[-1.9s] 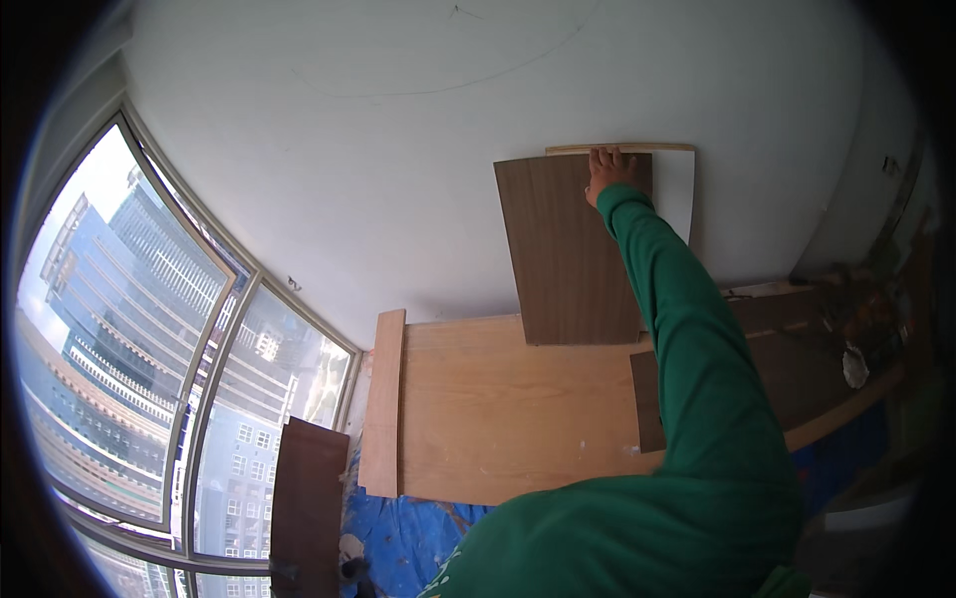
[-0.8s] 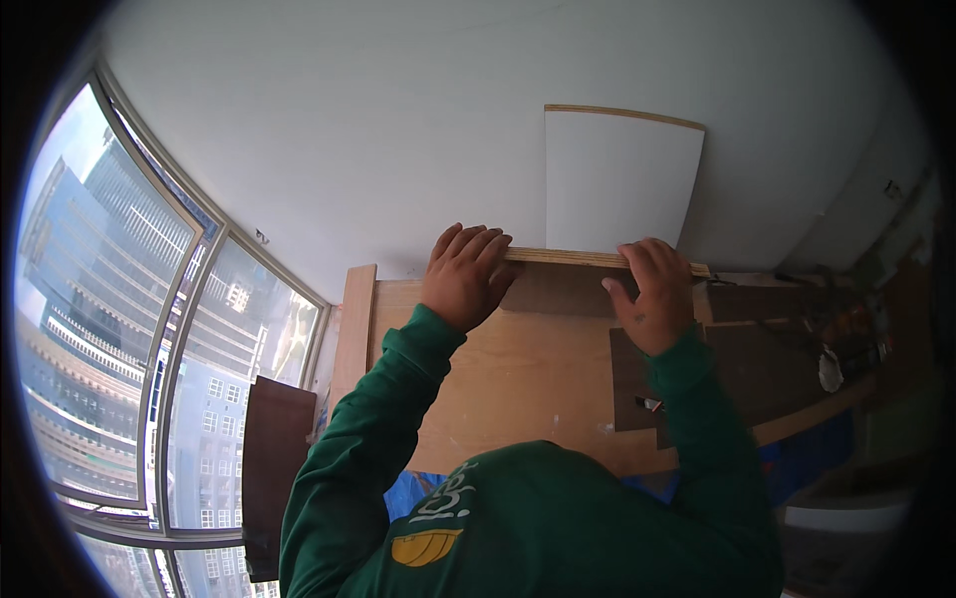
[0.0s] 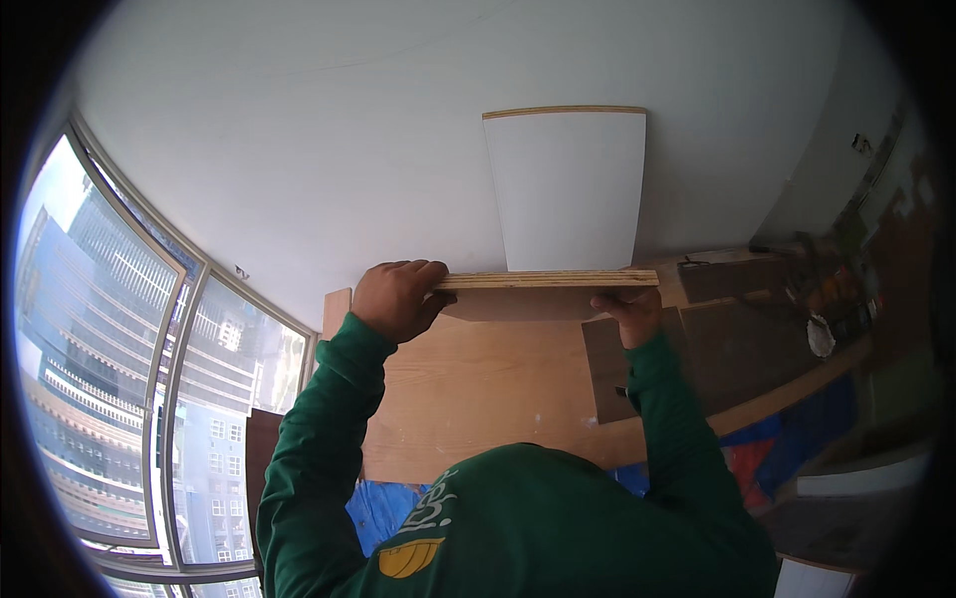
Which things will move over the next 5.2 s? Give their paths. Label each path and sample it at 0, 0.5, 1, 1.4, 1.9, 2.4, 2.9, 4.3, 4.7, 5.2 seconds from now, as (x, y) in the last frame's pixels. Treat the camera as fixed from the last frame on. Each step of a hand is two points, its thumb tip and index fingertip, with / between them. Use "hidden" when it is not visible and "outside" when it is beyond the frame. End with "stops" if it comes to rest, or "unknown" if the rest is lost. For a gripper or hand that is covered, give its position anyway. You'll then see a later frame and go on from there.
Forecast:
brown laminated plywood panel: (532, 296) (492, 372) (484, 375) (487, 376) (486, 375) (484, 378) (483, 381) (450, 386) stops
left hand: (450, 298)/(438, 281) (409, 379)/(396, 356) (415, 379)/(423, 347) (427, 361)/(433, 356) (413, 345)/(407, 348) (397, 361)/(401, 360) (403, 358)/(395, 362) (324, 378)/(325, 370) (340, 376)/(332, 377) (349, 380)/(342, 376)
right hand: (593, 298)/(604, 275) (565, 378)/(579, 350) (565, 375)/(578, 351) (565, 382)/(579, 365) (565, 380)/(578, 362) (565, 387)/(583, 369) stops

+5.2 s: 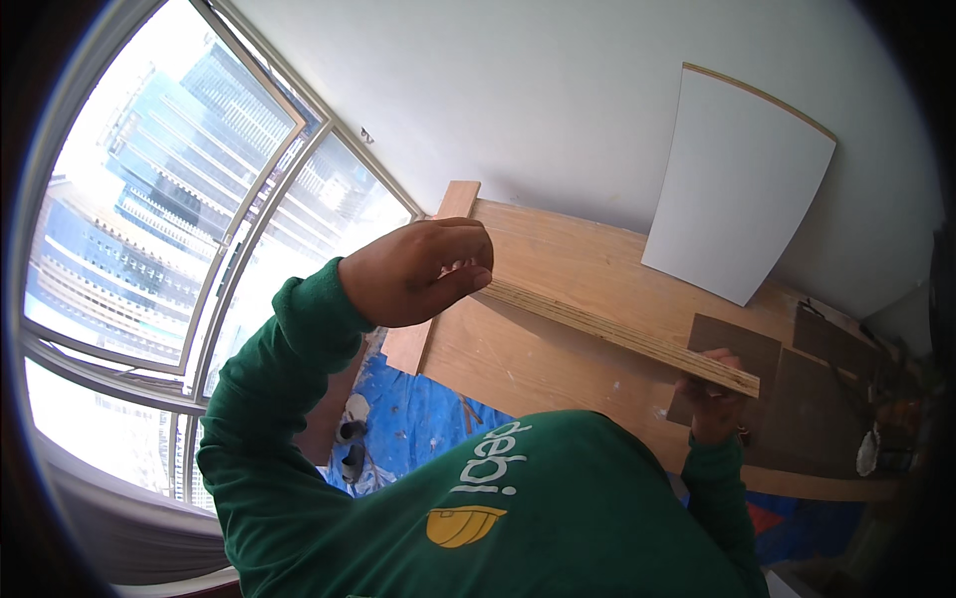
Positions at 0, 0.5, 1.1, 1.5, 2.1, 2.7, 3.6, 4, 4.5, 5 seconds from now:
brown laminated plywood panel: (583, 326) (599, 340) (629, 354) (648, 344) (631, 325) (540, 317) (540, 302) (548, 303) (652, 386) (633, 383)
left hand: (481, 284)/(474, 276) (529, 303)/(521, 299) (481, 150)/(470, 165) (591, 325)/(610, 289) (670, 342)/(680, 297) (465, 267)/(447, 229) (669, 392)/(671, 350) (670, 393)/(684, 361) (653, 364)/(668, 350) (673, 357)/(673, 361)
right hand: (675, 384)/(701, 371) (670, 390)/(697, 375) (653, 388)/(685, 381) (659, 361)/(695, 337) (640, 366)/(655, 358) (606, 374)/(618, 364) (659, 392)/(669, 366) (673, 402)/(689, 364) (665, 410)/(678, 375) (657, 412)/(672, 379)

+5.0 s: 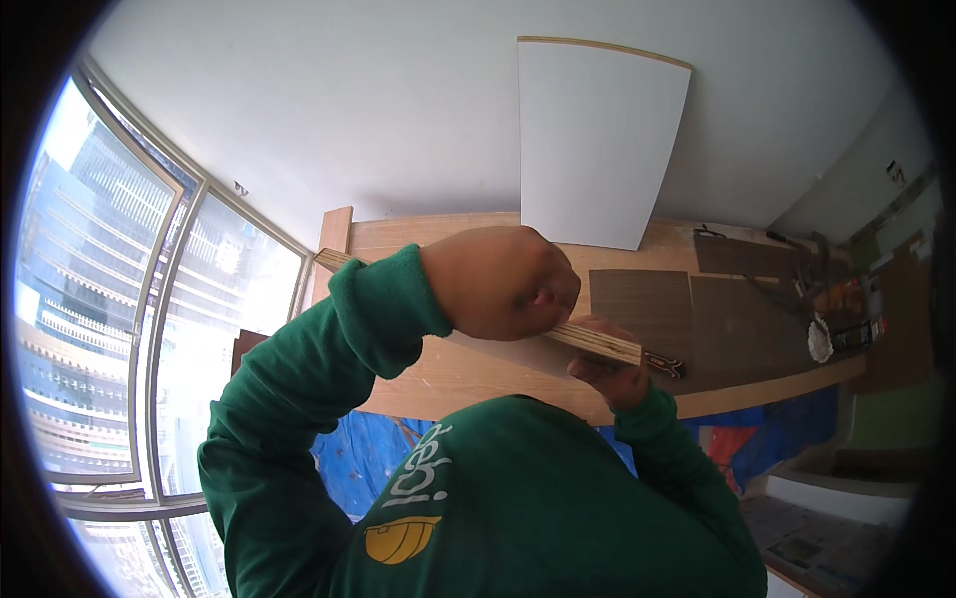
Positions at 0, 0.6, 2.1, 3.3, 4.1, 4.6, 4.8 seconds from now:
brown laminated plywood panel: (523, 348) (545, 345) (484, 314) (495, 316) (481, 312) (541, 329) (462, 295)
left hand: (549, 309)/(553, 313) (536, 285)/(538, 286) (386, 276)/(383, 270) (443, 264)/(444, 269) (406, 169)/(392, 180) (526, 347)/(546, 281) (567, 364)/(596, 304)

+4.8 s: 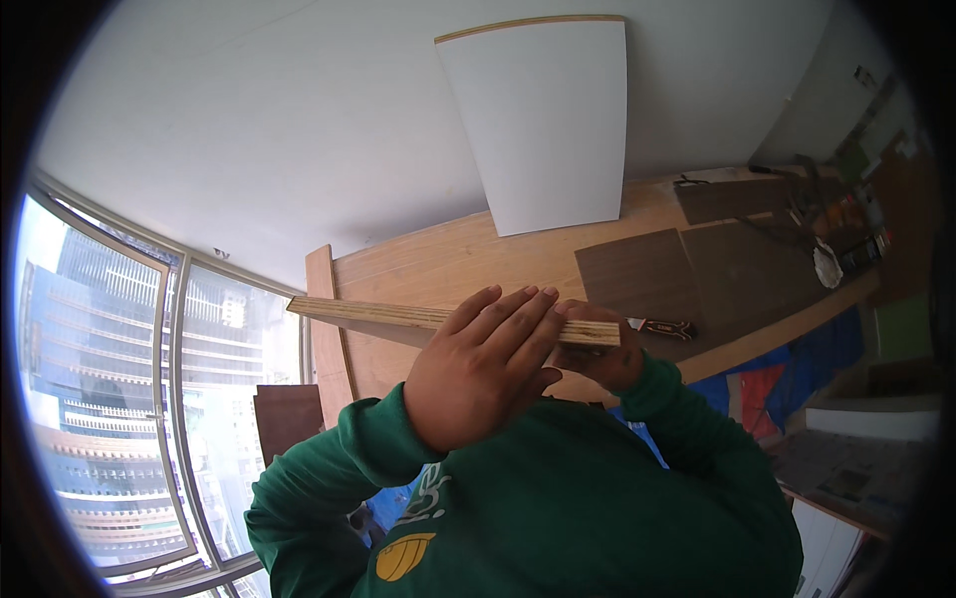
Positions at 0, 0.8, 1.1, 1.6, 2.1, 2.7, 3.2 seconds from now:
brown laminated plywood panel: (426, 326) (445, 331) (415, 326) (455, 334) (460, 334) (435, 329) (495, 334)
left hand: (545, 373)/(559, 308) (591, 389)/(612, 337) (534, 370)/(539, 318) (376, 337)/(355, 301) (422, 340)/(393, 298) (546, 398)/(547, 334) (480, 346)/(484, 305)

